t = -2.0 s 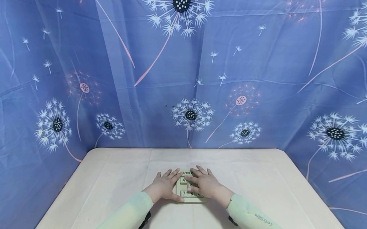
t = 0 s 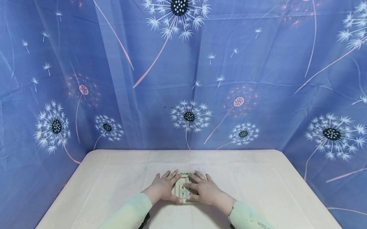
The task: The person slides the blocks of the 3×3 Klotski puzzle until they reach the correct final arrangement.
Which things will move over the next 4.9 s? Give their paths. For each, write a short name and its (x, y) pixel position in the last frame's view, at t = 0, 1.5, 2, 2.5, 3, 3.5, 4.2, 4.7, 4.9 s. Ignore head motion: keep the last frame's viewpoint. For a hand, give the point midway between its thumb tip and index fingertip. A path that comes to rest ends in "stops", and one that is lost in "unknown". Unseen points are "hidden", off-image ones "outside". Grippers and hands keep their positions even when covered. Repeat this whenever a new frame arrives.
right hand: (187, 192) (193, 187) (190, 187) (188, 187) (188, 187) (199, 183) (200, 186) (197, 186) unknown

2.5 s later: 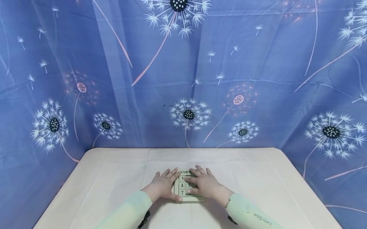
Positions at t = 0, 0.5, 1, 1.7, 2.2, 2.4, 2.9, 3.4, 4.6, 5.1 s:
right hand: (188, 186) (187, 186) (199, 181) (200, 184) (196, 184) unknown

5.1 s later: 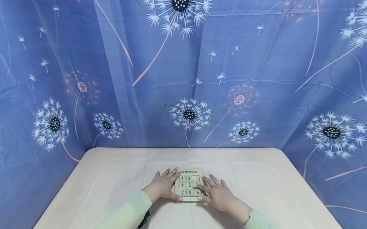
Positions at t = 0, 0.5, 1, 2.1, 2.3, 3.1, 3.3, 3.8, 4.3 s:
right hand: (199, 192) (199, 191) (198, 188) (198, 186) (199, 188) (200, 204) (200, 204) (200, 201) (199, 196)

